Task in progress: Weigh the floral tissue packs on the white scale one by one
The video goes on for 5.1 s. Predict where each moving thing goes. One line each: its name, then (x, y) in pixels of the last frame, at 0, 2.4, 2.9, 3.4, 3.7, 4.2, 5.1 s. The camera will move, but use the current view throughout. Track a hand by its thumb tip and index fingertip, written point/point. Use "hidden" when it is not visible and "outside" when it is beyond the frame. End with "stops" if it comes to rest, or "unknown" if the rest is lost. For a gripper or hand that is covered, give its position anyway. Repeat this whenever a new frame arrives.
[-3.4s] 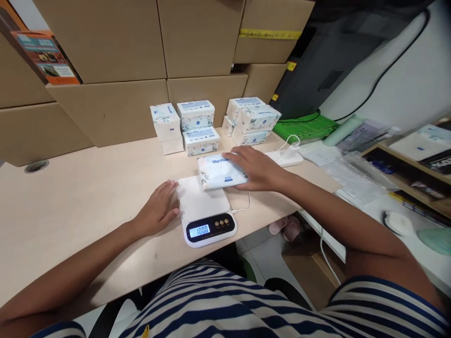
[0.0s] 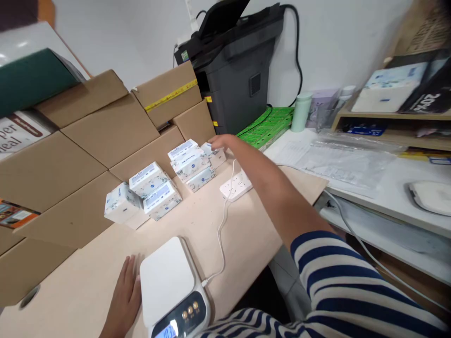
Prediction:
floral tissue pack: (215, 155) (219, 164) stops
floral tissue pack: (122, 203) (71, 248) (158, 287) (163, 273) (164, 266) stops
left hand: (137, 275)/(133, 256) outside/(79, 259) outside/(133, 320) outside/(150, 281) (116, 319)/(132, 260) (131, 290)/(143, 254) (131, 295)/(147, 253)
right hand: (206, 147)/(208, 143) (104, 273)/(124, 200) (156, 319)/(161, 257) (156, 277)/(166, 267) (165, 228)/(178, 228) (179, 227)/(185, 222) (178, 232)/(182, 228)

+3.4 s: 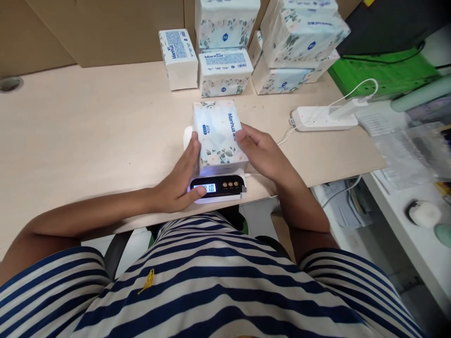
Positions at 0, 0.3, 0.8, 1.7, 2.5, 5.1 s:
floral tissue pack: (218, 136) (220, 131) (220, 131) (220, 131) (220, 131) outside
left hand: (210, 191)/(205, 135) (178, 144)/(178, 104) (172, 133)/(175, 110) (166, 140)/(174, 115) (168, 140)/(176, 115) (149, 107)/(123, 92)
right hand: (235, 130)/(220, 134) (256, 84)/(239, 104) (276, 94)/(249, 104) (273, 100)/(241, 108) (267, 103)/(238, 110) outside/(372, 5)

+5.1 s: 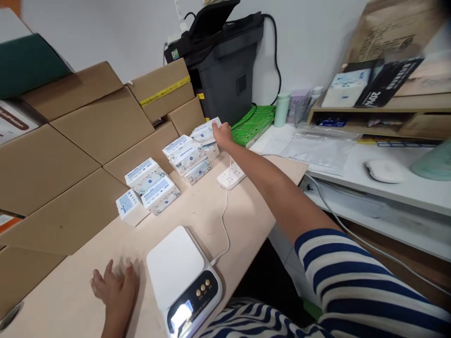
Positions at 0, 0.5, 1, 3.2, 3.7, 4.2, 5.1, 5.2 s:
floral tissue pack: (207, 132) (201, 139) (190, 153) (199, 150) stops
floral tissue pack: (144, 177) (144, 177) (144, 177) (113, 262) (164, 261) (164, 267) stops
left hand: (130, 259)/(113, 257) (131, 262)/(123, 258) (142, 266)/(135, 258) (108, 312)/(97, 257) (148, 315)/(127, 267) unknown
right hand: (212, 121)/(216, 128) (200, 135)/(206, 134) (187, 136)/(190, 140) (140, 326)/(117, 237) (189, 252)/(170, 213) (189, 208)/(176, 209) (207, 189)/(195, 187) (207, 188)/(197, 188)

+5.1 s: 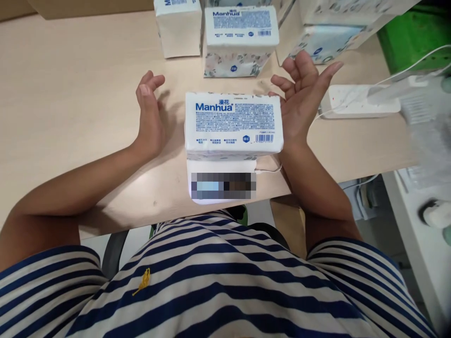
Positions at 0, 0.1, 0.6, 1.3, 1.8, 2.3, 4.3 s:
floral tissue pack: (233, 126) (233, 126) (233, 126) (233, 126) (233, 126) (213, 122) (341, 51)
left hand: (133, 81)/(164, 80) (135, 80)/(165, 81) (140, 86)/(167, 82) (137, 82)/(171, 89) (137, 81)/(172, 90) (139, 86)/(163, 84) (174, 101)/(172, 98)
right hand: (340, 62)/(291, 50) (342, 61)/(294, 53) (356, 64)/(290, 57) (326, 59)/(291, 53) (341, 46)/(297, 44) (225, 146)/(190, 79) (365, 47)/outside

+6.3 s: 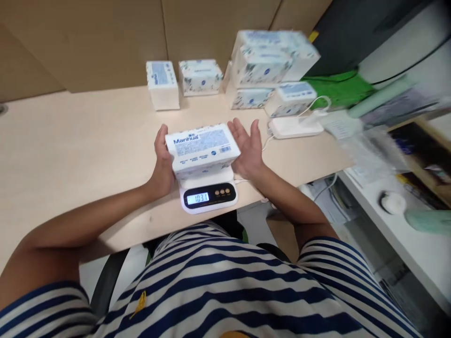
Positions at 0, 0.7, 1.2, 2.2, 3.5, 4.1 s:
floral tissue pack: (203, 150) (211, 147) (212, 148) (212, 148) (198, 152) (336, 43)
left hand: (164, 153)/(169, 124) (168, 135)/(185, 128) (164, 131)/(179, 126) (167, 129)/(188, 131) (160, 133)/(185, 136) (156, 134)/(172, 135)
right hand: (233, 133)/(232, 112) (220, 150)/(215, 130) (264, 129)/(233, 120) (261, 130)/(230, 118) (203, 175)/(180, 134) (323, 85)/(342, 8)

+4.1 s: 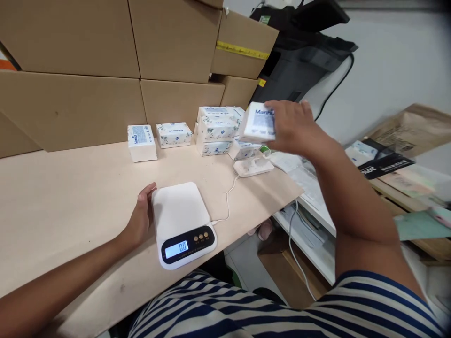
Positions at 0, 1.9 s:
floral tissue pack: (262, 122) (261, 136)
right hand: (263, 144)/(258, 108) (202, 136)/(193, 111)

